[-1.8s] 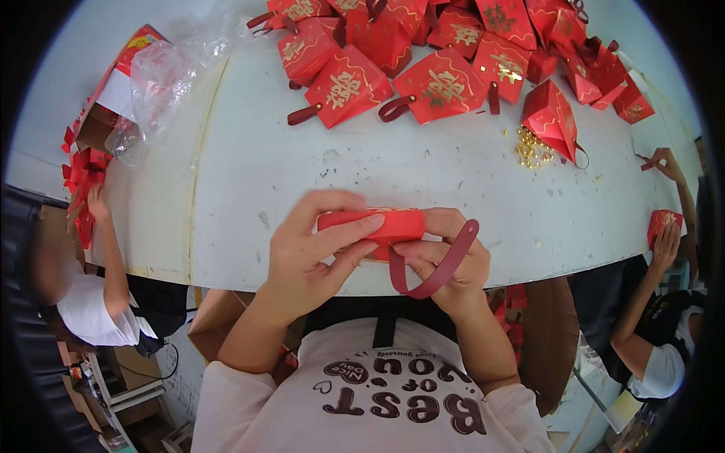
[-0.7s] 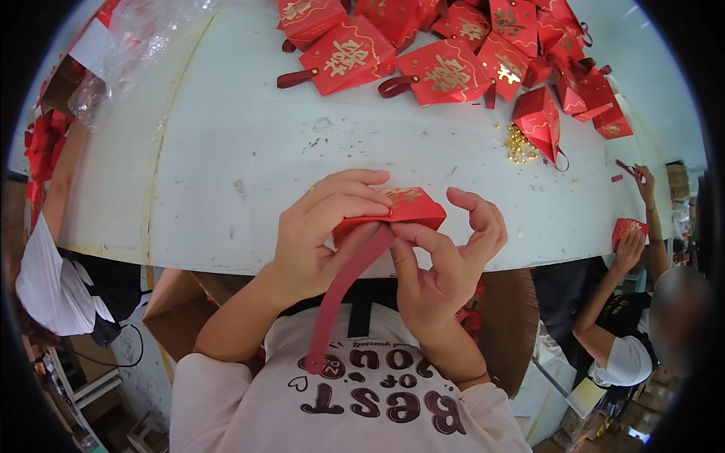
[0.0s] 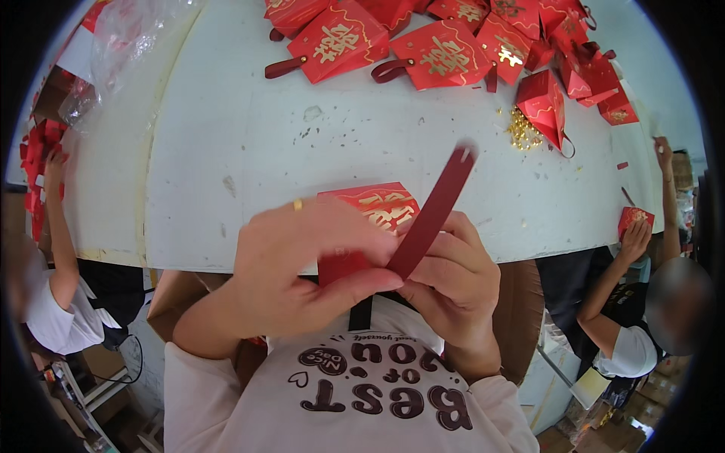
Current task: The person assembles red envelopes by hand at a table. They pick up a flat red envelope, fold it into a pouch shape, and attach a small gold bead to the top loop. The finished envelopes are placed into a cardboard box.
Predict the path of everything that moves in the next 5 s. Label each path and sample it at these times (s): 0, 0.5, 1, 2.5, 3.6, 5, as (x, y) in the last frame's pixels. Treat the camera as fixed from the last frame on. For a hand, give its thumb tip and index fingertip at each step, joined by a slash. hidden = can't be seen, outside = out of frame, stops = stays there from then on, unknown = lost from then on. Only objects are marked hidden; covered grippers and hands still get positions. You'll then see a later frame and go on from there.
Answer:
red gift pouch with gold print: (368, 226) (357, 237) (374, 222) (374, 211) (510, 317) hidden
red gift pouch with gold print: (339, 41) (339, 41) (339, 41) (339, 41) (339, 41) (376, 153)
dark red strap: (433, 213) (377, 236) (343, 255) (353, 299) hidden hidden
dark red strap: (283, 68) (283, 68) (283, 68) (283, 68) hidden (396, 97)
left hand: (389, 279)/(381, 250) (348, 195)/(393, 188) (336, 223)/(367, 209) (337, 254)/(354, 257) (384, 81)/(374, 43) (361, 153)/(366, 123)
right hand: (387, 283)/(392, 264) (382, 279)/(390, 263) (384, 278)/(392, 261) (387, 269)/(393, 249) (517, 344)/(533, 327) (404, 136)/(412, 108)

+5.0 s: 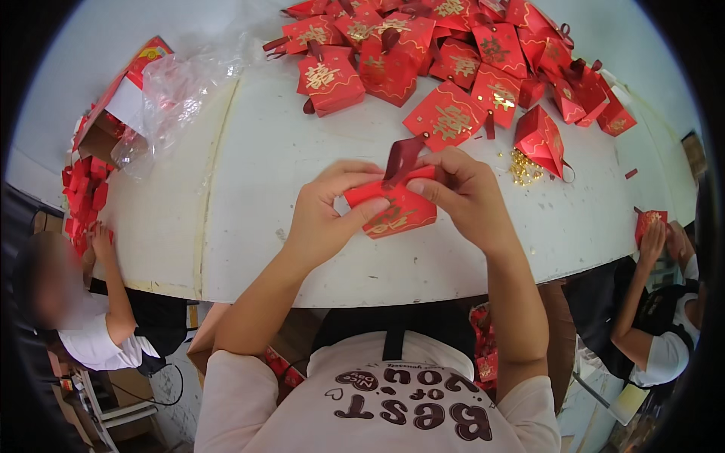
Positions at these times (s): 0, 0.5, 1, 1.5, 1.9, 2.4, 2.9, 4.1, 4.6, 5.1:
red gift pouch with gold print: (393, 205) (405, 220) (412, 219) (413, 222) (416, 220) (403, 239) (404, 240) (400, 246) (395, 263) (399, 271)
dark red strap: (401, 161) (423, 183) (434, 169) (436, 173) (442, 168) (425, 232) (386, 245) (375, 236) (347, 259) (359, 261)
small gold bead pin: hidden hidden hidden hidden hidden hidden (408, 238) (455, 225) (401, 272) (388, 276)
left hand: (382, 206)/(384, 182) (393, 205)/(398, 193) (413, 201)/(414, 187) (421, 199)/(416, 189) (422, 201)/(421, 186) (404, 224)/(408, 215) (392, 248)/(389, 220) (376, 241)/(383, 228) (361, 283)/(364, 277) (371, 287)/(376, 269)
right hand: (413, 189)/(416, 167) (449, 212)/(445, 191) (439, 217)/(420, 190) (448, 219)/(431, 195) (449, 199)/(439, 186) (479, 205)/(471, 193) (417, 245)/(415, 233) (452, 235)/(452, 218) (406, 279)/(401, 264) (392, 281)/(382, 270)

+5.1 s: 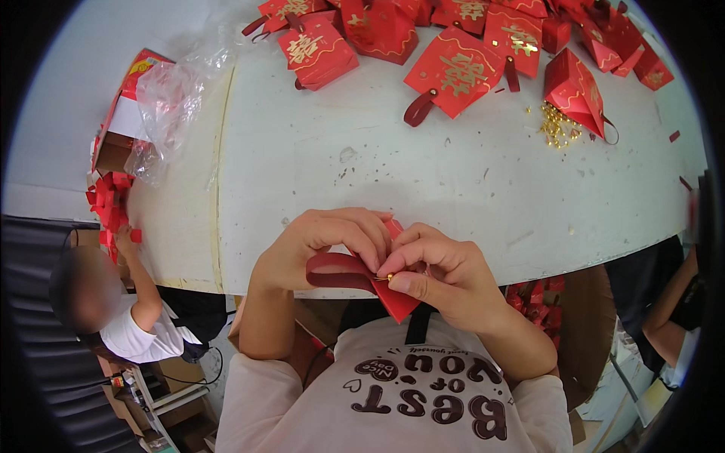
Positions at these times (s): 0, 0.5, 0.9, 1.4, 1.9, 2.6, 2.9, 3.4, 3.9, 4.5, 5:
red gift pouch with gold print: (394, 275) (386, 262) (386, 222) (375, 220) (370, 205) (365, 191) (345, 190) (345, 190) (345, 190) (376, 219) (425, 247)
dark red strap: (338, 272) (338, 263) (369, 185) (373, 161) (387, 158) (385, 151) (366, 171) (315, 190) (417, 240) (434, 202) (515, 295)
small gold bead pin: (387, 276) (386, 268) (369, 236) (367, 209) (395, 213) (396, 221) (362, 230) (353, 250) hidden hidden hidden
left hand: (368, 288)/(373, 270) (369, 274)/(353, 228) (346, 232)/(351, 212) (359, 199)/(363, 169) (346, 186)/(356, 171) (353, 192)/(351, 180) (344, 221)/(341, 210) (338, 237)/(326, 225) (347, 252)/(345, 243) (374, 235)/(350, 185) (422, 265)/(415, 234)
right hand: (393, 281)/(380, 269) (392, 270)/(380, 261) (367, 246)/(372, 237) (372, 215)/(370, 209) (402, 219)/(390, 209) (398, 228)/(391, 218) (367, 240)/(366, 224) (354, 263)/(358, 246) (395, 270)/(398, 258) (395, 247)/(391, 234) (444, 271)/(450, 268)

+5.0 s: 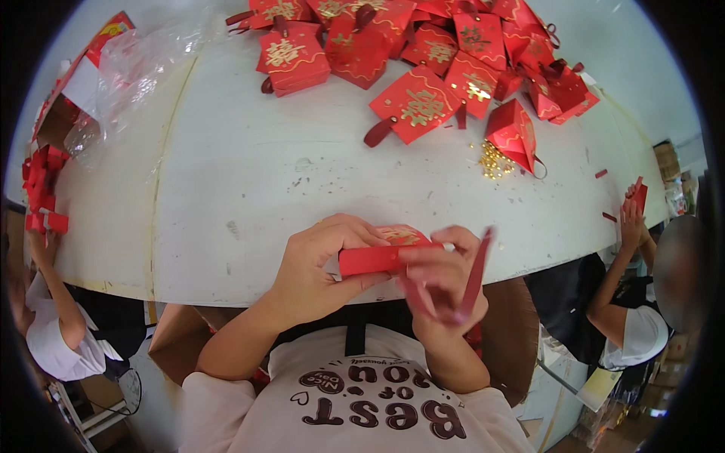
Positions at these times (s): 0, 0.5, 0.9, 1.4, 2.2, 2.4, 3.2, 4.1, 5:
red gift pouch with gold print: (387, 251) (408, 261) (415, 265) (417, 267) (398, 281) (405, 282) (416, 277) (410, 284) (490, 348)
dark red strap: (470, 289) (422, 299) (443, 251) (426, 241) (437, 269) (446, 265) (453, 263) (407, 359) (524, 375)
left hand: (378, 271)/(376, 240) (395, 271)/(401, 256) (393, 270)/(404, 259) (393, 285)/(404, 269) (406, 260)/(413, 253) (417, 261)/(419, 260) (418, 259)/(426, 256) (405, 331)/(415, 327) (440, 265)/(463, 199)
right hand: (404, 273)/(413, 269) (405, 307)/(415, 293) (411, 287)/(425, 276) (410, 287)/(433, 271) (417, 300)/(430, 283) (420, 297)/(432, 279) (423, 295)/(438, 276) (419, 335)/(422, 310) (504, 376)/(521, 367)

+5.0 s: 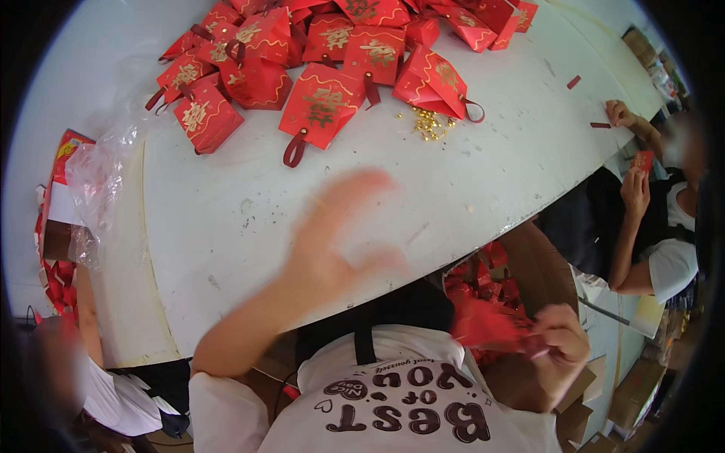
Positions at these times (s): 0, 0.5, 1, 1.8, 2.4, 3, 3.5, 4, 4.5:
red gift pouch with gold print: (323, 105) (331, 140) (353, 212) (297, 234) (305, 252) (328, 253) (364, 231) (520, 246) (557, 283)
left hand: (388, 260)/(375, 188) (314, 142)/(304, 151) (342, 198)/(335, 172) (212, 185)/(232, 181) (232, 206)/(255, 194) (300, 237)/(303, 240) (346, 219)/(346, 201) (481, 229)/(491, 188) (429, 196)/(434, 186)
right hand: (515, 351)/(531, 337) (444, 255)/(461, 213) (370, 186)/(366, 179) (354, 258)/(357, 203) (303, 265)/(295, 241) (338, 256)/(341, 237) (379, 249)/(417, 216) (502, 264)/(542, 262) (540, 284)/(558, 302)

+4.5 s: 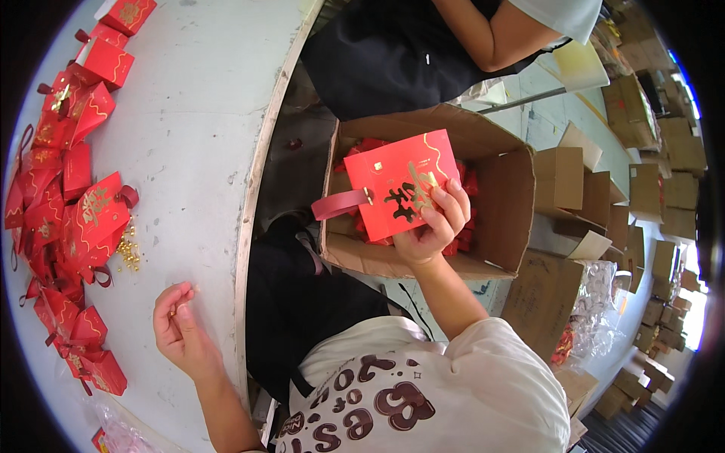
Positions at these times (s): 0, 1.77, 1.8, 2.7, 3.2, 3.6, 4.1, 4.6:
red gift pouch with gold print: (403, 185) (415, 174) (405, 189) hidden hidden hidden hidden hidden
red gift pouch with gold print: (100, 213) (100, 213) (100, 213) (153, 313) (172, 337) (185, 381) (186, 397) (189, 394)
left hand: (181, 304)/(178, 289) (137, 264)/(104, 258) (130, 257)/(99, 247) (136, 332)/(142, 312) (153, 347)/(158, 328) (155, 390)/(137, 366) (160, 404)/(156, 403) (186, 400)/(164, 393)
right hand: (392, 197)/(424, 209) (414, 188)/(452, 175) (417, 189)/(450, 176) (117, 329)/(105, 287) (131, 346)/(125, 329) (163, 371)/(153, 357) (182, 382)/(163, 372) (190, 394)/(163, 383)

